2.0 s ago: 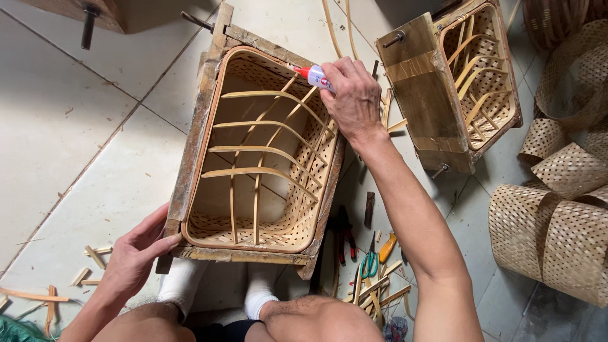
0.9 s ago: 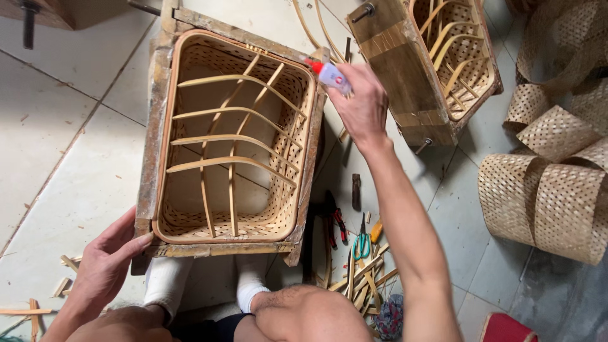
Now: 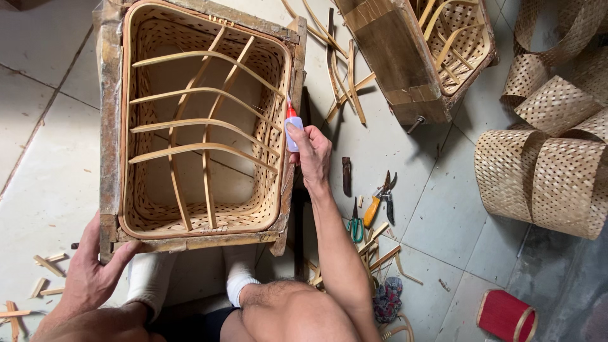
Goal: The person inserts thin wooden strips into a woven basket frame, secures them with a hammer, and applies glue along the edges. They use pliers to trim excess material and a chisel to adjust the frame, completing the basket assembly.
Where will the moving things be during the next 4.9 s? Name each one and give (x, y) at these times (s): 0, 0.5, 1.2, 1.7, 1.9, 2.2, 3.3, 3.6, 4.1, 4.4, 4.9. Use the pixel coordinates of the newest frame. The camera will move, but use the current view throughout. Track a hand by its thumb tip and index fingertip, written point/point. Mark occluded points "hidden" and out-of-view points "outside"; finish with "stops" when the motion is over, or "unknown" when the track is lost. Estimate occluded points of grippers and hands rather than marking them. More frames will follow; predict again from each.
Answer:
woven basket in wooden clamp frame: (203, 122) (207, 124) (204, 124) (207, 124) (208, 123) (207, 123) (206, 129) (203, 129) (201, 137) (200, 140) (197, 144)
small glue bottle with red nozzle: (294, 131) (295, 113) (300, 143) (302, 102) (303, 100) (304, 99) (291, 178) (291, 188) (288, 208) (285, 214) (288, 247)
right hand: (293, 129)/(294, 140) (295, 109)/(295, 121) (299, 144)/(298, 146) (304, 98)/(302, 110) (306, 96)/(304, 107) (307, 96)/(302, 104) (293, 175)/(290, 185) (292, 185)/(289, 193) (288, 205)/(286, 212) (286, 210)/(285, 220) (282, 249)/(286, 243)

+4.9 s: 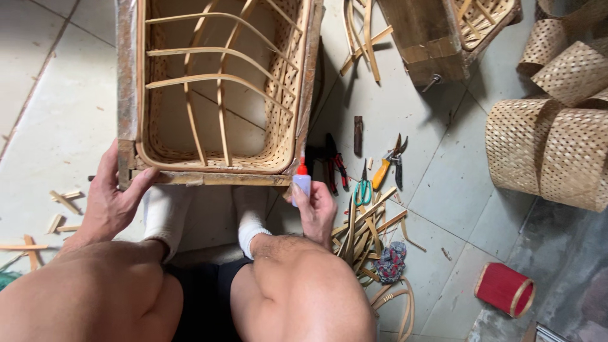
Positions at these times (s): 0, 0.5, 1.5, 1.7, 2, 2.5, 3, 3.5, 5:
woven basket in wooden clamp frame: (219, 71) (221, 73) (219, 72) (218, 70) (217, 70) (221, 66) stops
small glue bottle with red nozzle: (301, 187) (302, 184) (281, 181) (278, 183) (265, 181) (250, 179) (233, 176) (217, 174) (299, 173)
left hand: (154, 170)/(129, 133) (161, 180)/(122, 133) (164, 181)/(123, 134) (163, 182)/(120, 135) (163, 183)/(118, 136) (167, 182)/(119, 136) (170, 182)/(119, 136) (174, 183)/(124, 138) (134, 155)/(137, 136)
right hand: (295, 187)/(299, 185) (302, 194)/(308, 171) (286, 189)/(286, 168) (281, 191)/(280, 169) (269, 189)/(267, 170) (254, 187)/(250, 167) (239, 183)/(233, 164) (224, 181)/(219, 163) (296, 172)/(295, 177)

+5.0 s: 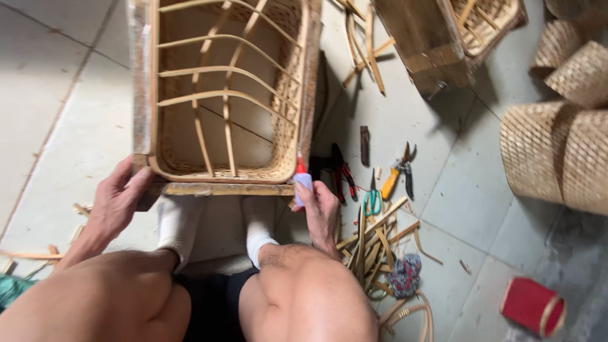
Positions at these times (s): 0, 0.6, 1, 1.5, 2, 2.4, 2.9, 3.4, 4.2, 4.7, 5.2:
woven basket in wooden clamp frame: (228, 81) (220, 87) (218, 82) (218, 79) (213, 90) (216, 96) (213, 94) (216, 95) (214, 94) (218, 97) (219, 103)
small glue bottle with red nozzle: (303, 186) (199, 121) (128, 107) (129, 103) outside outside outside (302, 4) (342, 45) (342, 134) (359, 122)
left hand: (146, 171)/(149, 153) (138, 176)/(136, 153) (136, 174)/(136, 152) (136, 172)/(136, 150) (97, 109)/(110, 101) (125, 63)/(131, 52) (124, 60)/(130, 50) (125, 61)/(129, 49) (122, 58)/(125, 47) (106, 44)/(130, 55) outside
right hand: (300, 184)/(299, 190) (219, 119)/(200, 99) (158, 101)/(128, 91) (149, 84)/(122, 78) outside (286, 22)/outside (274, 12)/outside (307, 23)/outside (332, 62)/(344, 48) (337, 137)/(341, 132) (351, 117)/(365, 116)

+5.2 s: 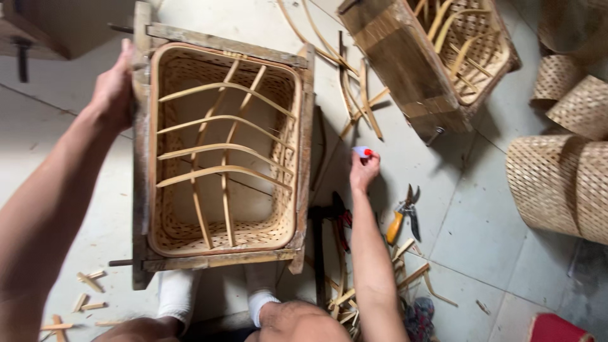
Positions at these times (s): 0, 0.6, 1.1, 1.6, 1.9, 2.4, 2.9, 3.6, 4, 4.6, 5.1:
woven basket in wooden clamp frame: (223, 152) (228, 149) (271, 87) (241, 127) (222, 131) (208, 162) (208, 162) (243, 173) (254, 167) (217, 171) (209, 166)
small glue bottle with red nozzle: (362, 153) (358, 138) stops
knife with long wooden handle: hidden hidden hidden hidden hidden hidden hidden hidden (371, 261) (389, 268) (339, 277)
left hand: (124, 45)/(153, 61) (125, 28)/(159, 42) (98, 48)/(155, 19) (185, 223)/(178, 202) (184, 243)/(171, 228) (135, 303)/(140, 295) (137, 317)/(129, 309) (249, 233)/(240, 203) (250, 235)/(238, 214) (250, 245)/(249, 214) (251, 246)/(252, 219)
right hand: (353, 148)/(368, 145) (319, 99)/(299, 98) (436, 101)/(408, 64) (304, 210)/(301, 205) (285, 223)/(283, 213) (300, 189)/(304, 173) (330, 208)/(333, 204) (375, 267)/(373, 262) (367, 266)/(371, 260) (387, 263)/(387, 259) (304, 264)/(295, 242)

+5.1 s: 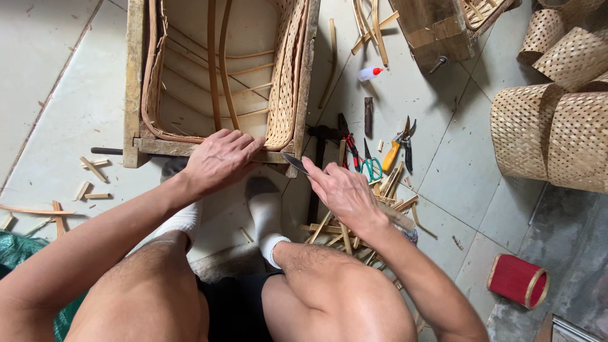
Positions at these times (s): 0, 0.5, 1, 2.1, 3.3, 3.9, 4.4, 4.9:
woven basket in wooden clamp frame: (220, 68) (214, 66) (219, 64) (213, 63) (227, 34) (227, 40) (219, 35) (222, 35)
knife with long wooden handle: (347, 195) (346, 167) (336, 187) (340, 158) (237, 174) (234, 183) (224, 4) outside
left hand: (257, 165)/(260, 136) (256, 158)/(265, 132) (257, 158)/(265, 137) (259, 156)/(266, 139) (145, 98)/(138, 72) (169, 109)/(141, 74) (181, 100)/(134, 71) (174, 104)/(137, 78)
right hand: (312, 183)/(305, 160) (297, 158)/(301, 158) (301, 174)/(294, 150) (301, 138)/(309, 151) (175, 152)/(174, 128) (192, 166)/(186, 136) (188, 44)/(191, 35) (106, 25)/(126, 12)

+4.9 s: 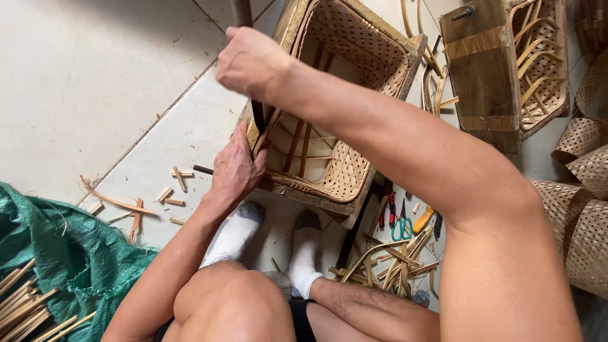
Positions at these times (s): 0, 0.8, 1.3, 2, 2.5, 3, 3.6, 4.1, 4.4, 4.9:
woven basket in wooden clamp frame: (328, 109) (329, 107) (325, 110) (322, 121) (328, 116) (329, 117) (329, 112) (322, 110) (324, 111) (323, 117)
knife with long wooden handle: (249, 52) (435, 1) outside outside outside outside outside outside outside (487, 111)
left hand: (264, 150)/(241, 121) (293, 78)/(270, 22) (298, 86)/(289, 33) (289, 57)/(309, 4) (291, 59)/(311, 3) (302, 56)/outside (294, 60)/(288, 6) (288, 64)/(292, 10) (285, 60)/(286, 9) (275, 110)/(258, 70)
right hand: (240, 78)/(266, 78) outside outside outside/(381, 0) outside outside outside outside outside (460, 82)/(458, 88)

